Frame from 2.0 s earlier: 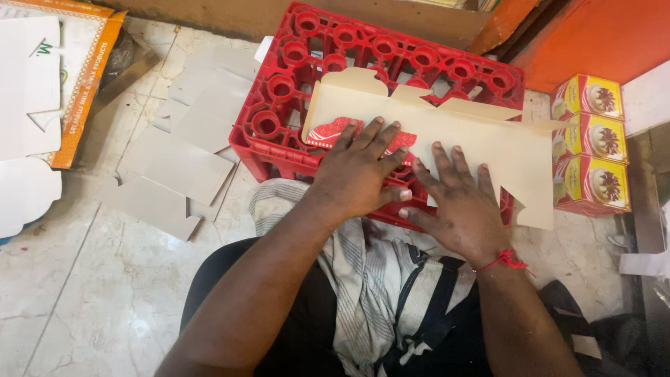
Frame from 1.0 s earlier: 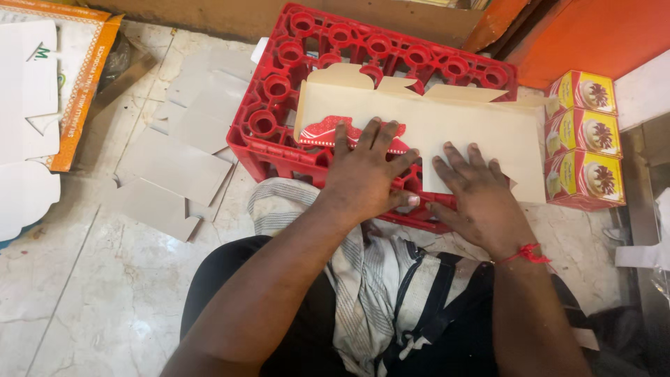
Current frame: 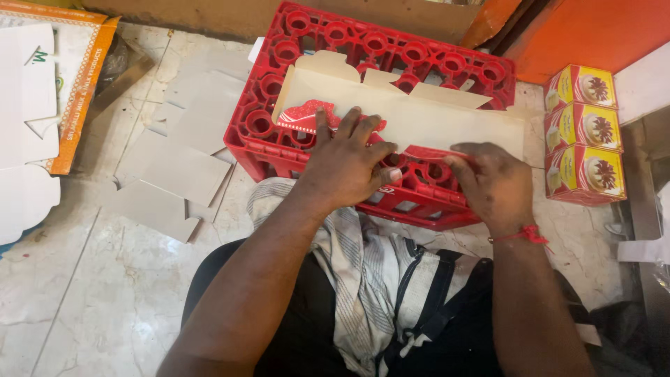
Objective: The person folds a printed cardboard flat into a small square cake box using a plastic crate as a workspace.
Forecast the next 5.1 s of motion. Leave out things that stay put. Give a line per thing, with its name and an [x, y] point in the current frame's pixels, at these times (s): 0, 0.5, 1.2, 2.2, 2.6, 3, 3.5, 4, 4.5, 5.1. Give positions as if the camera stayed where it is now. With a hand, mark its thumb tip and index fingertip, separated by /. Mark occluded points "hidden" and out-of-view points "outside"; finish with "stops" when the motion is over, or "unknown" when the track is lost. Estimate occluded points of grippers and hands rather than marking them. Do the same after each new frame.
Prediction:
printed red and yellow cardboard cake box: [401, 118] [402, 115] [402, 114] [362, 112] [357, 112] [359, 111] [359, 110] [354, 107] [339, 118] [334, 121]
left hand: [398, 179]/[391, 148] [399, 193]/[392, 147] [398, 182]/[389, 151] [415, 202]/[414, 151] [423, 203]/[416, 149] [421, 202]/[414, 151] [419, 199]/[415, 150] [412, 178]/[406, 162] [405, 175]/[409, 161] [415, 168]/[402, 164]
right hand: [446, 159]/[457, 147] [406, 180]/[425, 140] [422, 219]/[434, 147] [459, 213]/[461, 165] [459, 204]/[454, 171] [467, 163]/[472, 152] [457, 157]/[459, 150] [456, 170]/[449, 157] [443, 165]/[450, 168] [446, 166]/[456, 161]

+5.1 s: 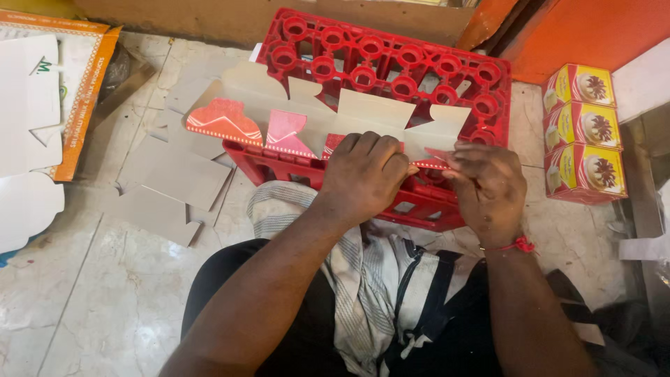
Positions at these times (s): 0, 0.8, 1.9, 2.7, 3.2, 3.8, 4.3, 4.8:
printed red and yellow cardboard cake box: [331, 126] [322, 127] [415, 101] [457, 185] [459, 148] [468, 157] [469, 154] [463, 152]
left hand: [412, 171]/[399, 167] [280, 90]/[247, 92] [352, 120]/[367, 87] [435, 254]/[430, 174] [395, 193]/[390, 138] [389, 208]/[403, 144] [402, 208]/[406, 139] [382, 160]/[384, 116]
right hand: [442, 168]/[452, 163] [387, 221]/[404, 192] [432, 144]/[437, 108] [505, 144]/[515, 141] [523, 121]/[512, 113] [529, 109]/[519, 124] [535, 107]/[524, 142] [531, 113]/[534, 121]

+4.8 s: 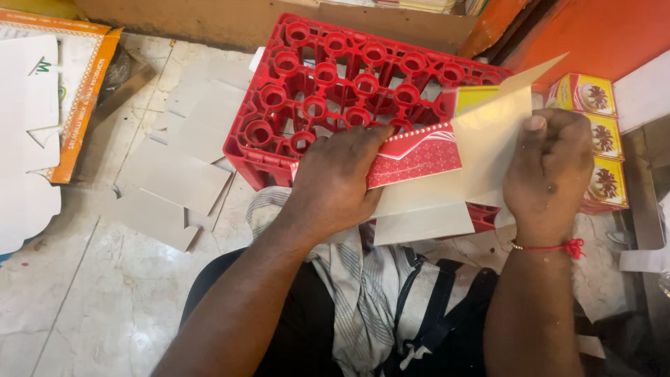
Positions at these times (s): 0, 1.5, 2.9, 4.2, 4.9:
printed red and yellow cardboard cake box: [466, 162] [427, 130] [391, 104] [415, 106] [412, 108]
left hand: [384, 169]/[388, 124] [361, 138]/[322, 87] [407, 167]/[404, 139] [389, 152]/[369, 154] [338, 120]/[362, 127]
right hand: [535, 125]/[537, 132] [493, 134]/[499, 121] [414, 178]/[419, 152] [473, 148]/[479, 135] [480, 148]/[482, 108]

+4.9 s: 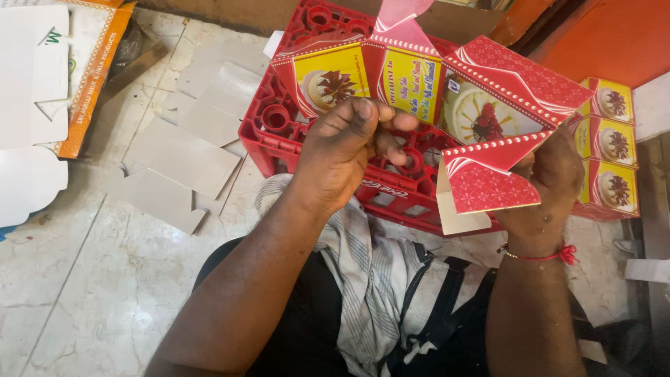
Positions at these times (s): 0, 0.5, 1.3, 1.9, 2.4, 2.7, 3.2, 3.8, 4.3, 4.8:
printed red and yellow cardboard cake box: [442, 99] [441, 96] [442, 97] [435, 99] [424, 103] [414, 124] [405, 119] [407, 118] [416, 129] [418, 151]
left hand: [362, 109]/[386, 117] [387, 123]/[385, 115] [402, 137]/[399, 131] [383, 122]/[374, 99] [340, 85]/[341, 83] [395, 124]/[374, 87] [427, 152]/[406, 121] [430, 161]/[413, 143] [436, 180]/[424, 144] [420, 203]/[413, 178]
right hand: [514, 145]/[515, 104] [507, 145]/[513, 109] [506, 147]/[508, 123] [511, 145]/[515, 118] [485, 203]/[473, 153] [498, 146]/[496, 122] [488, 154]/[501, 151] [483, 154]/[509, 154] [469, 173]/[491, 174] [473, 160]/[494, 158]

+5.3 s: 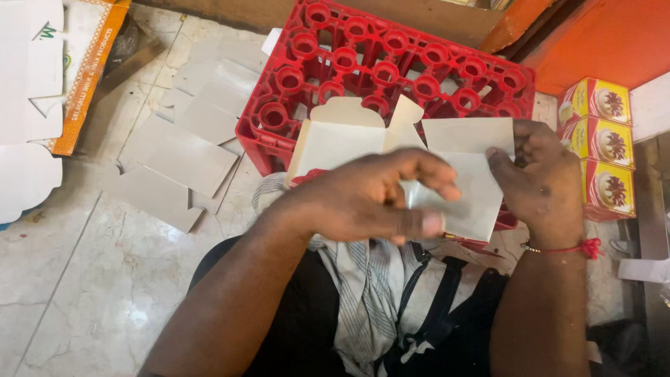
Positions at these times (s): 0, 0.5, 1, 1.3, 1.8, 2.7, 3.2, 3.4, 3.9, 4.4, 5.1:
printed red and yellow cardboard cake box: [419, 168] [405, 181] [416, 186] [421, 176] [399, 181] [405, 191] [405, 206] [402, 205] [418, 96] [457, 100] [509, 133]
left hand: [427, 220]/[436, 183] [387, 124]/[360, 73] [425, 156]/[414, 138] [397, 143]/[362, 107] [373, 116]/[372, 118] [411, 149]/[414, 139] [412, 175]/[420, 166] [422, 179]/[416, 167] [464, 201]/[438, 146] [432, 184]/[449, 159] [410, 205]/[406, 193]
right hand: [487, 146]/[503, 134] [487, 172]/[496, 155] [499, 158]/[518, 139] [514, 157]/[538, 144] [468, 168]/[464, 162] [459, 173]/[446, 171] [459, 173]/[455, 167] [456, 169]/[462, 154] [472, 164]/[499, 138] [473, 188]/[528, 113] [533, 173]/[513, 165]

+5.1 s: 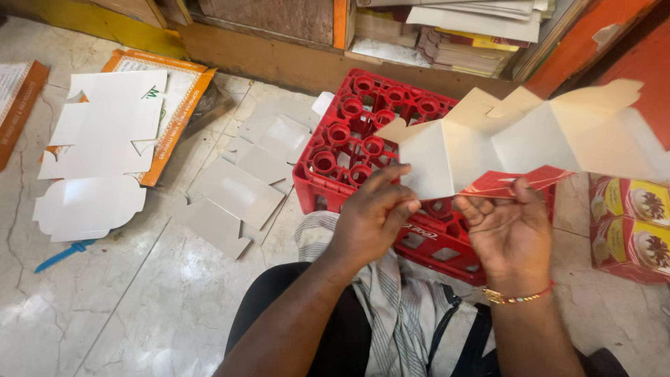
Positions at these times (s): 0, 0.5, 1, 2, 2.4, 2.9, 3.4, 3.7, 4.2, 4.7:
printed red and yellow cardboard cake box: [502, 145] [476, 142] [445, 122] [430, 130] [481, 127] [433, 154] [377, 114] [383, 114] [372, 111] [391, 116]
left hand: [418, 206]/[414, 197] [395, 181]/[376, 155] [387, 189]/[395, 151] [390, 206]/[397, 163] [341, 143]/[315, 117] [398, 193]/[392, 152] [371, 166]/[346, 137] [379, 175]/[352, 136] [362, 155]/[341, 129] [392, 177]/[364, 128]
right hand: [527, 181]/[509, 174] [462, 180]/[471, 170] [411, 175]/[432, 147] [412, 180]/[432, 170] [495, 168]/[482, 143] [458, 175]/[448, 149] [422, 195]/[441, 160] [404, 195]/[407, 186] [411, 187]/[420, 183] [411, 182]/[424, 174]

